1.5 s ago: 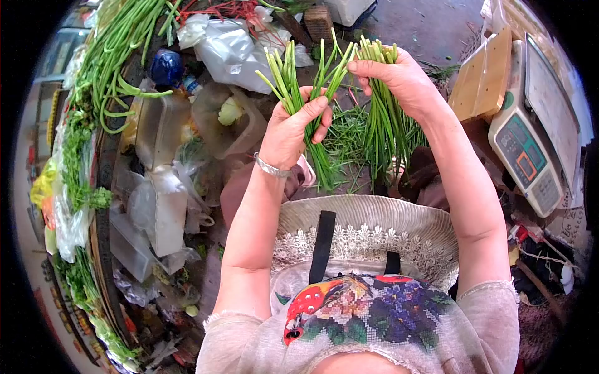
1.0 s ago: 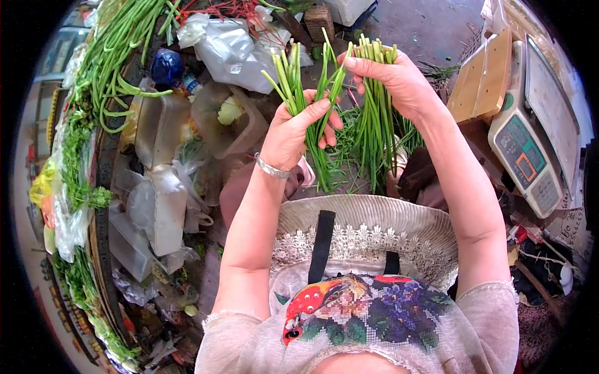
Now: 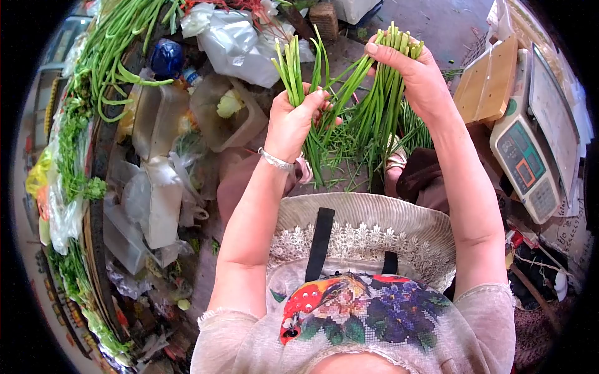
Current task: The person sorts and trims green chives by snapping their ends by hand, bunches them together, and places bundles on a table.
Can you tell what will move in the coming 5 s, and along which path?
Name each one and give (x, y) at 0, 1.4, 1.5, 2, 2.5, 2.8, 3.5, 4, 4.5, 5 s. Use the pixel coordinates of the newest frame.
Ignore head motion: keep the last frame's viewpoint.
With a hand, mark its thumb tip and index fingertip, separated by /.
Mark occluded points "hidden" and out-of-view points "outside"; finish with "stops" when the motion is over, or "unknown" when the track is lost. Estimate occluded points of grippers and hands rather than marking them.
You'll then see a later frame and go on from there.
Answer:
large bunch of green chives: (383, 97) (387, 90) (387, 90) (388, 96) (384, 97) (392, 96) (381, 101) (404, 89) (416, 85) (386, 91)
small bunch of green chives: (299, 95) (307, 99) (310, 99) (314, 98) (316, 98) (287, 93) (332, 97) (317, 101) (294, 99) (328, 95)
left hand: (323, 93)/(323, 95) (336, 103)/(334, 95) (342, 108)/(337, 96) (342, 100)/(346, 94) (337, 98)/(339, 97) (318, 89)/(310, 86) (355, 104)/(352, 96) (340, 111)/(337, 106) (320, 103)/(314, 102) (349, 99)/(348, 91)
right hand: (373, 47)/(371, 45) (407, 30)/(395, 26) (405, 29)/(393, 26) (401, 33)/(393, 34) (394, 36)/(388, 36) (406, 29)/(403, 30) (389, 37)/(392, 35) (441, 24)/(437, 24) (463, 24)/(462, 22) (408, 27)/(408, 27)

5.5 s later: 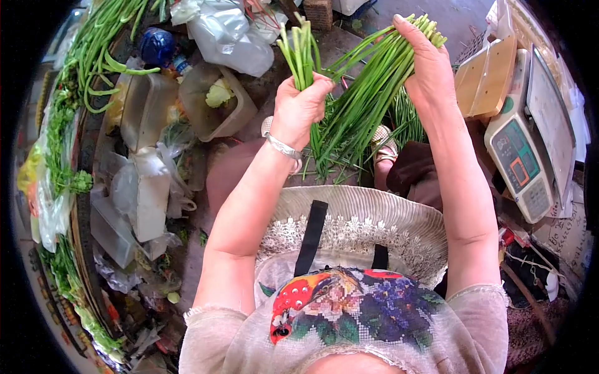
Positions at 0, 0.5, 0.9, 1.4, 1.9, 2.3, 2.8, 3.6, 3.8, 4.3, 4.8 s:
large bunch of green chives: (378, 86) (401, 72) (381, 98) (396, 80) (404, 75) (402, 79) (366, 101) (375, 99) (369, 98) (374, 100) (382, 101)
small bunch of green chives: (305, 84) (302, 90) (317, 95) (299, 92) (259, 94) (263, 89) (312, 94) (294, 89) (292, 88) (299, 89) (288, 85)
left hand: (330, 81)/(327, 83) (329, 87)/(329, 90) (340, 100)/(349, 110) (321, 91)/(333, 88) (273, 76)/(279, 76) (280, 70)/(289, 68) (339, 95)/(347, 106) (315, 77)/(322, 73) (316, 76)/(324, 77) (323, 81)/(332, 83) (311, 78)/(318, 81)
right hand: (400, 22)/(403, 21) (398, 23)/(394, 24) (355, 52)/(352, 49) (397, 24)/(389, 25) (447, 19)/(432, 15) (411, 30)/(405, 25) (343, 56)/(343, 52) (353, 48)/(352, 51) (360, 45)/(354, 45) (354, 50)/(351, 48) (354, 57)/(357, 62)

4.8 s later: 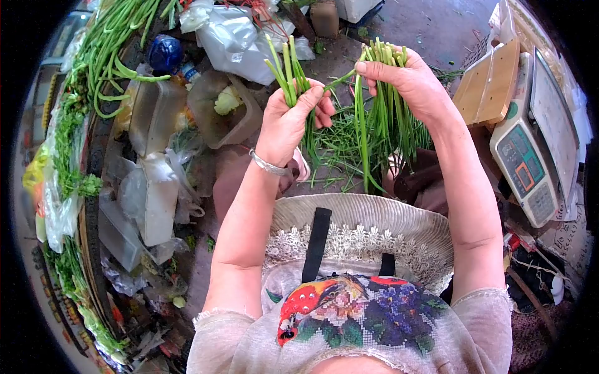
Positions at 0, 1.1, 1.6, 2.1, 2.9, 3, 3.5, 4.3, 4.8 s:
large bunch of green chives: (387, 110) (399, 108) (383, 110) (398, 103) (396, 105) (386, 105) (378, 101) (383, 106) (378, 113)
small bunch of green chives: (295, 95) (291, 95) (310, 102) (303, 104) (298, 105) (305, 105) (323, 114) (318, 111) (326, 115)
left hand: (318, 88)/(325, 91) (311, 90)/(315, 87) (343, 107)/(339, 97) (333, 98)/(334, 97) (320, 89)/(330, 89) (332, 97)/(338, 96) (353, 119)/(353, 113) (344, 105)/(353, 107) (353, 115)/(359, 125)
right hand: (359, 67)/(362, 72) (371, 63)/(372, 66) (358, 71)/(353, 70) (371, 63)/(370, 61) (366, 65)/(360, 57) (360, 65)/(354, 60) (378, 47)/(367, 47) (365, 57)/(361, 57) (354, 71)/(347, 68)

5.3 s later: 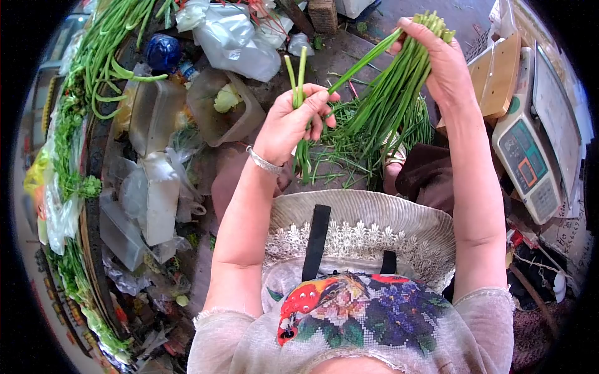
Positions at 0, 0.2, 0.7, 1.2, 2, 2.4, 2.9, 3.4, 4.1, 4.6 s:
large bunch of green chives: (399, 86) (405, 78) (407, 77) (404, 82) (376, 100) (374, 103) (375, 103) (377, 105) (376, 102) (405, 87)
small bunch of green chives: (299, 105) (283, 102) (274, 99) (284, 93) (329, 97) (335, 99) (337, 105) (335, 104) (293, 99) (302, 98)
left hand: (324, 92)/(335, 100) (305, 85)/(317, 91) (287, 78)/(300, 83) (299, 80)/(307, 84) (351, 96)/(337, 86) (347, 94)/(336, 86) (343, 99)/(340, 91) (339, 97)/(339, 89) (315, 77)/(315, 78) (329, 90)/(324, 82)
right hand: (407, 23)/(404, 25) (422, 18)/(419, 18) (439, 17)/(437, 20) (425, 20)/(422, 22) (369, 38)/(372, 46) (367, 41)/(371, 48) (363, 44)/(368, 50) (363, 47)/(368, 53) (363, 44)/(367, 50) (378, 41)/(383, 39)

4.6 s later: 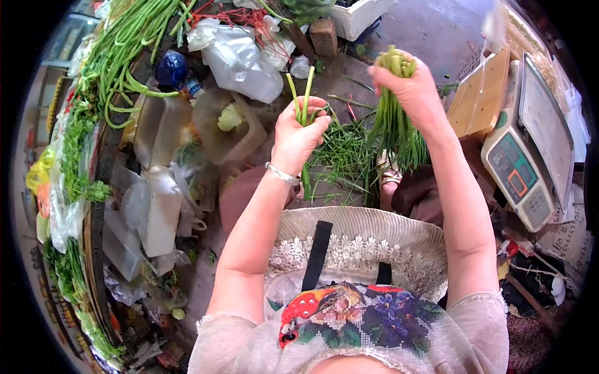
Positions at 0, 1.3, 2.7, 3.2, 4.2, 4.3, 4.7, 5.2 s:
large bunch of green chives: (395, 110) (381, 119) (380, 89) (344, 102) (327, 92) (331, 94) (338, 97) (330, 91)
left hand: (328, 115)/(323, 107) (324, 114)/(334, 112) (311, 105)/(377, 131) (303, 147)/(349, 153) (331, 151)/(332, 136) (334, 154)/(335, 139) (334, 158)/(335, 144) (327, 151)/(325, 143)
right hand: (371, 70)/(376, 67) (371, 72)/(366, 68) (337, 109)/(339, 97) (265, 222)/(242, 199) (402, 60)/(402, 50) (400, 60)/(400, 50) (395, 67)/(394, 57) (408, 65)/(415, 63)

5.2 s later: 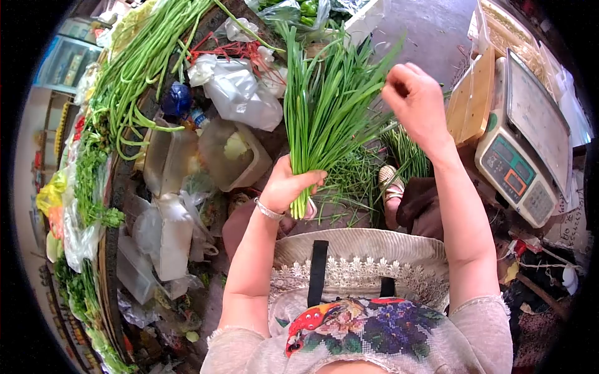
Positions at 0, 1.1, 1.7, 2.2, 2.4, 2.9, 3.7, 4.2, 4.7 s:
large bunch of green chives: (321, 120) (346, 132) (348, 133) (347, 137) (346, 136) (318, 126) (321, 122) (328, 124) (322, 122)
left hand: (322, 176)/(321, 168) (328, 183)/(329, 171) (323, 174)/(322, 161) (321, 173)/(319, 164) (322, 173)/(319, 162) (320, 167)/(322, 160) (319, 170)/(329, 163) (328, 177)/(333, 164) (318, 177)/(323, 163)
right hand: (389, 87)/(395, 83) (376, 94)/(374, 91) (371, 91)/(367, 77) (363, 109)/(362, 106) (362, 103)/(365, 100) (420, 55)/(419, 51) (391, 70)/(389, 62) (382, 79)/(385, 77) (415, 56)/(409, 56)

